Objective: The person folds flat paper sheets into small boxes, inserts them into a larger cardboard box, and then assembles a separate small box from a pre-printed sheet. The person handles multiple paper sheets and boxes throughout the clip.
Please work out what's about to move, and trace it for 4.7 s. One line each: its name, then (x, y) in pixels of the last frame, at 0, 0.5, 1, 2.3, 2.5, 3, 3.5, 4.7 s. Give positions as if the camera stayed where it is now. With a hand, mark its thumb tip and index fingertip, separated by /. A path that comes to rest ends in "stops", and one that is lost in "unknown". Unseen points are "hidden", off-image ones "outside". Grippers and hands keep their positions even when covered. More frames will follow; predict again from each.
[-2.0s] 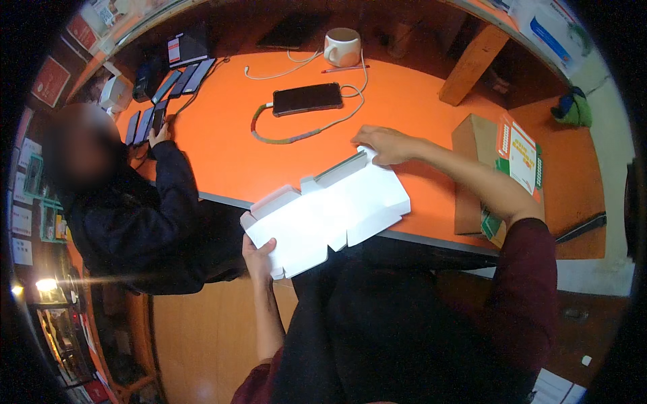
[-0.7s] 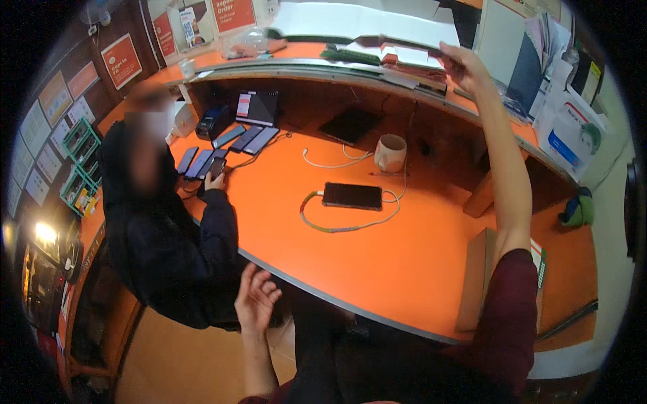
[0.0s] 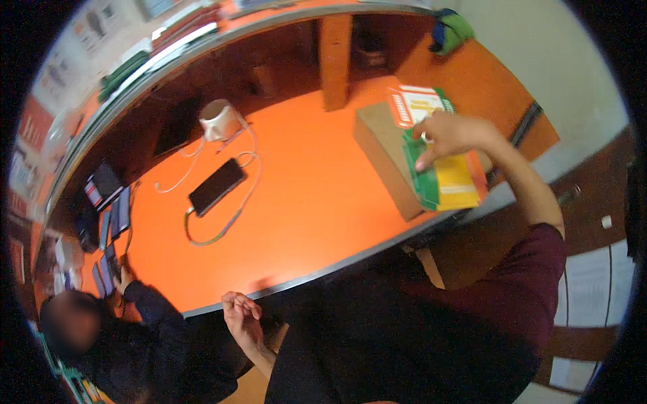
white box blank with green, yellow and orange print: (437, 149) (442, 146) (442, 148) (482, 68) (368, 122) (264, 235) (340, 241) (298, 250)
left hand: (235, 307)/(235, 295) (290, 301)/(292, 288) (290, 300)/(292, 286) (294, 264)/(280, 241) (228, 214)/(185, 189) (226, 276)/(216, 270) (343, 298)/(331, 282) (302, 291)/(295, 284)
right hand: (422, 172)/(420, 139) (423, 212)/(430, 164) (437, 207)/(434, 169) (547, 84)/(559, 74) (494, 141)/(510, 127) (327, 209)/(325, 195) (309, 177)/(292, 176) (292, 189)/(276, 209)

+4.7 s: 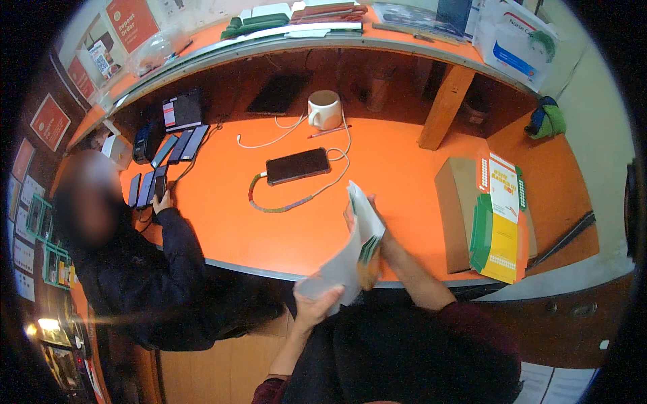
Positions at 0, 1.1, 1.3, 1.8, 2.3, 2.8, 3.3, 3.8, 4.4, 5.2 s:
white box blank with green, yellow and orange print: (354, 252) (322, 261) (305, 286) (311, 243) (345, 256) (353, 258) (346, 264) (341, 267) (331, 277) (332, 282)
left hand: (342, 289)/(338, 280) (311, 260)/(314, 255) (269, 233)/(266, 223) (252, 268)/(240, 258) (286, 268)/(271, 250) (286, 275)/(284, 265) (306, 303)/(297, 297) (299, 302)/(291, 295) (287, 308)/(280, 295) (285, 312)/(279, 299)
right hand: (369, 199)/(344, 210) (349, 208)/(333, 215) (325, 246)/(308, 241) (404, 214)/(404, 190) (297, 256)/(294, 251) (332, 236)/(321, 229) (346, 235)/(334, 224) (345, 268)/(340, 260) (349, 236)/(347, 230) (361, 242)/(358, 227)

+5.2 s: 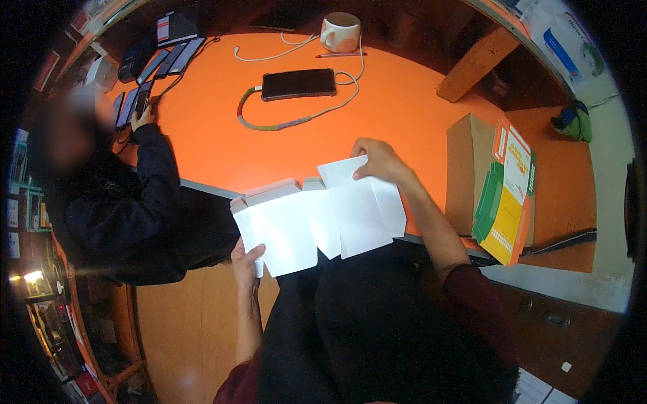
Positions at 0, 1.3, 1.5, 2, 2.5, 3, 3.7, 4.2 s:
white box blank with green, yellow and orange print: (319, 217) (312, 221) (313, 224) (309, 238) (268, 179) (303, 181) (321, 180) (319, 188)
left hand: (264, 245)/(258, 230) (300, 210)/(308, 192) (317, 221)/(314, 194) (316, 222)/(315, 215) (206, 192)/(209, 173) (245, 206)/(228, 191) (258, 198)/(251, 194) (259, 213)/(252, 213)
right hand: (358, 178)/(358, 161) (332, 185)/(327, 183) (331, 191)/(334, 196) (320, 192)/(319, 191) (300, 188)/(288, 156) (287, 172)/(279, 150) (298, 214)/(295, 199) (308, 174)/(287, 149)

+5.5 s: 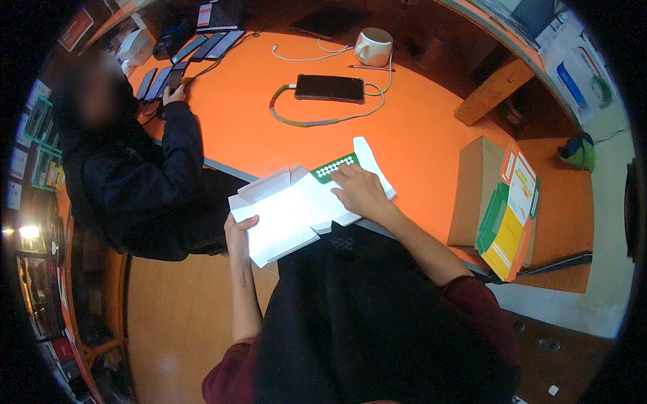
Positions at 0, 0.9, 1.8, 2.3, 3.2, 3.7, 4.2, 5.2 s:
white box blank with green, yellow and orange print: (311, 204) (319, 200) outside outside stops
white box blank with green, yellow and orange print: (513, 215) (513, 215) (513, 215) (514, 216) (517, 217) (542, 184) (501, 181) (559, 185)
stack of flat printed box blanks: (511, 218) (511, 218) (511, 218) (512, 218) (515, 219) (542, 189) (500, 183) (510, 193)
left hand: (258, 217)/(249, 203) (264, 212)/(258, 197) (194, 211)/(213, 184) (236, 216)/(248, 202) (457, 236)/(464, 227) (447, 169)/(440, 138) (467, 162)/(468, 131) (493, 196)/(493, 150)
right hand: (339, 189)/(336, 178) (369, 171)/(375, 165) (428, 19)/(423, 14) outside (470, 253)/(489, 226) (556, 254)/(562, 245) (458, 266)/(476, 228) (569, 256)/(581, 237)

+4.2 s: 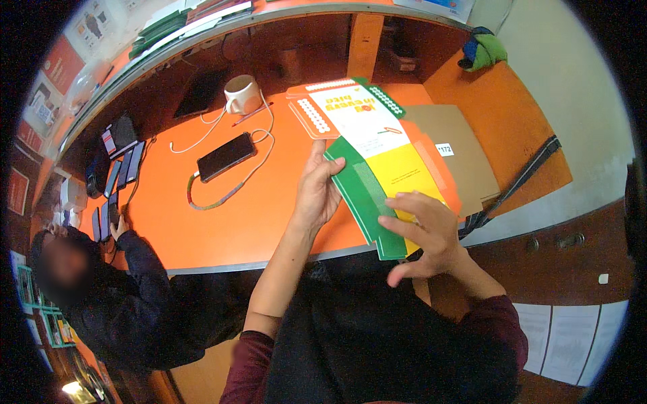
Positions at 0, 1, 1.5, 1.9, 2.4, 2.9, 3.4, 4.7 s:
white box blank with green, yellow and orange print: (382, 157) (466, 104) (351, 131) (253, 167) (263, 157) (241, 301) (284, 312) (233, 235)
stack of flat printed box blanks: (379, 162) (410, 155) (439, 166) stops
left hand: (345, 159)/(337, 125) (399, 167)/(380, 120) (444, 155)/(435, 125) (241, 193)/(218, 155) (249, 208)/(244, 197) (243, 298)/(238, 279) (297, 316)/(300, 293) (239, 277)/(234, 267)
right hand: (392, 260)/(390, 215) (525, 166)/(527, 136) unknown

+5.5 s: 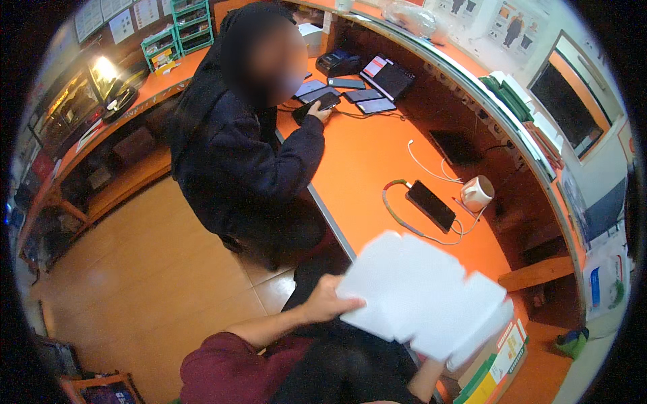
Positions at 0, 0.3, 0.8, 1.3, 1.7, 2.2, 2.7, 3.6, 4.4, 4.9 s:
white box blank with green, yellow and orange print: (425, 300) (411, 276) (413, 269) (427, 287) (404, 268) (412, 260) (415, 306) (397, 297) (352, 258) (413, 285)
left hand: (361, 305)/(363, 292) (348, 280)/(347, 268) (370, 254)/(368, 241) (373, 275)/(370, 253) (347, 257)/(344, 245) (376, 287)/(379, 277) (388, 322)/(394, 309) (402, 310)/(409, 296) (405, 257)/(410, 237) (371, 259)/(372, 241)
right hand: (455, 313)/(464, 301) (457, 309)/(465, 295) (455, 298)/(461, 289) (473, 284)/(457, 264) (437, 291)/(440, 288) (427, 302)/(430, 283) (458, 286)/(436, 282) (427, 288)/(414, 266) (373, 280)/(390, 252) (447, 326)/(460, 294)

